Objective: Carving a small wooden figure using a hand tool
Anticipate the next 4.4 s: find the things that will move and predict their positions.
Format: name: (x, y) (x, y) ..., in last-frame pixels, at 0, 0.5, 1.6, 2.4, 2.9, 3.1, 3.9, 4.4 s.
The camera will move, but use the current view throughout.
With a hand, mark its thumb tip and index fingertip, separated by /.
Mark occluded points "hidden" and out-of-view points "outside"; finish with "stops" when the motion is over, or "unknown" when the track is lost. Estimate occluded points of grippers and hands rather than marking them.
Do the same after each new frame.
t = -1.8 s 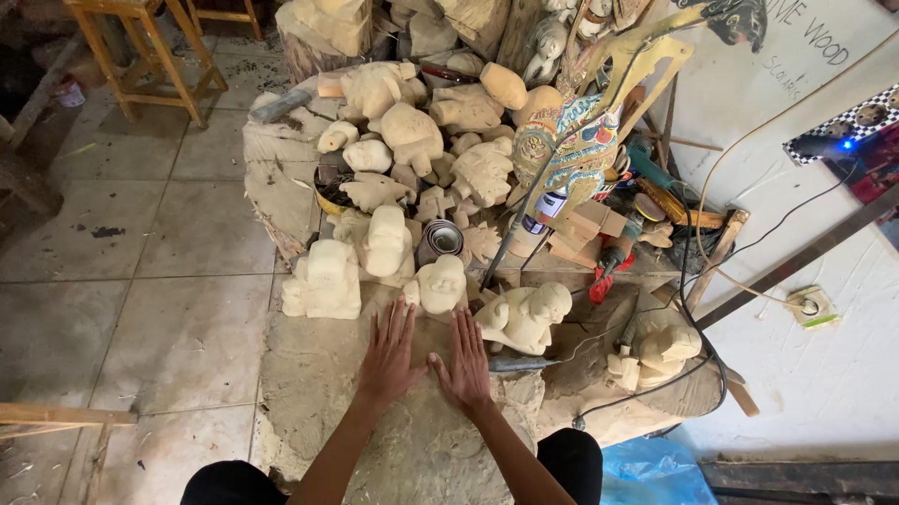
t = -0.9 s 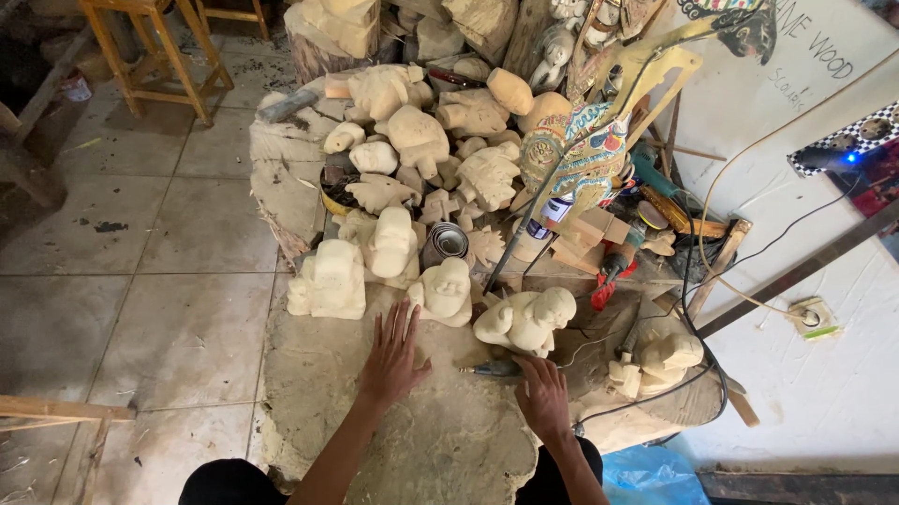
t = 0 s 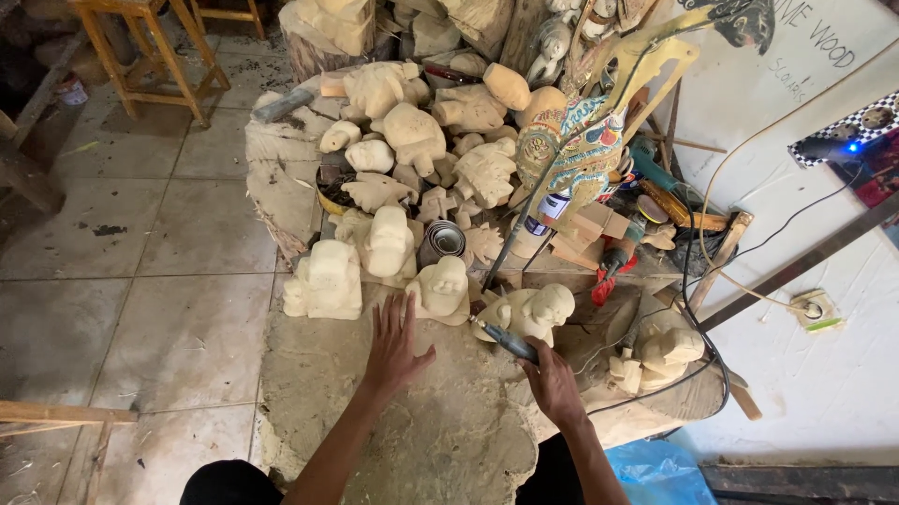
grey rotary carving tool: (514, 344) (501, 320) (552, 313) (546, 308) (522, 305) (517, 307) (499, 330) (494, 341)
round-headed carved wooden figure: (530, 313) (530, 313) (531, 331) (466, 336) (458, 336) (452, 332) stops
left hand: (435, 346)/(412, 294) (461, 300)/(442, 253) (554, 323)/(537, 286) (467, 356)/(464, 304) (461, 352)/(457, 302) stops
right hand: (521, 361)/(526, 344) (499, 339)/(507, 318) (542, 330)/(553, 313) (539, 338)/(551, 305) (531, 339)/(527, 292) (524, 339)/(522, 297) (494, 345)/(501, 317) (486, 346)/(489, 321)

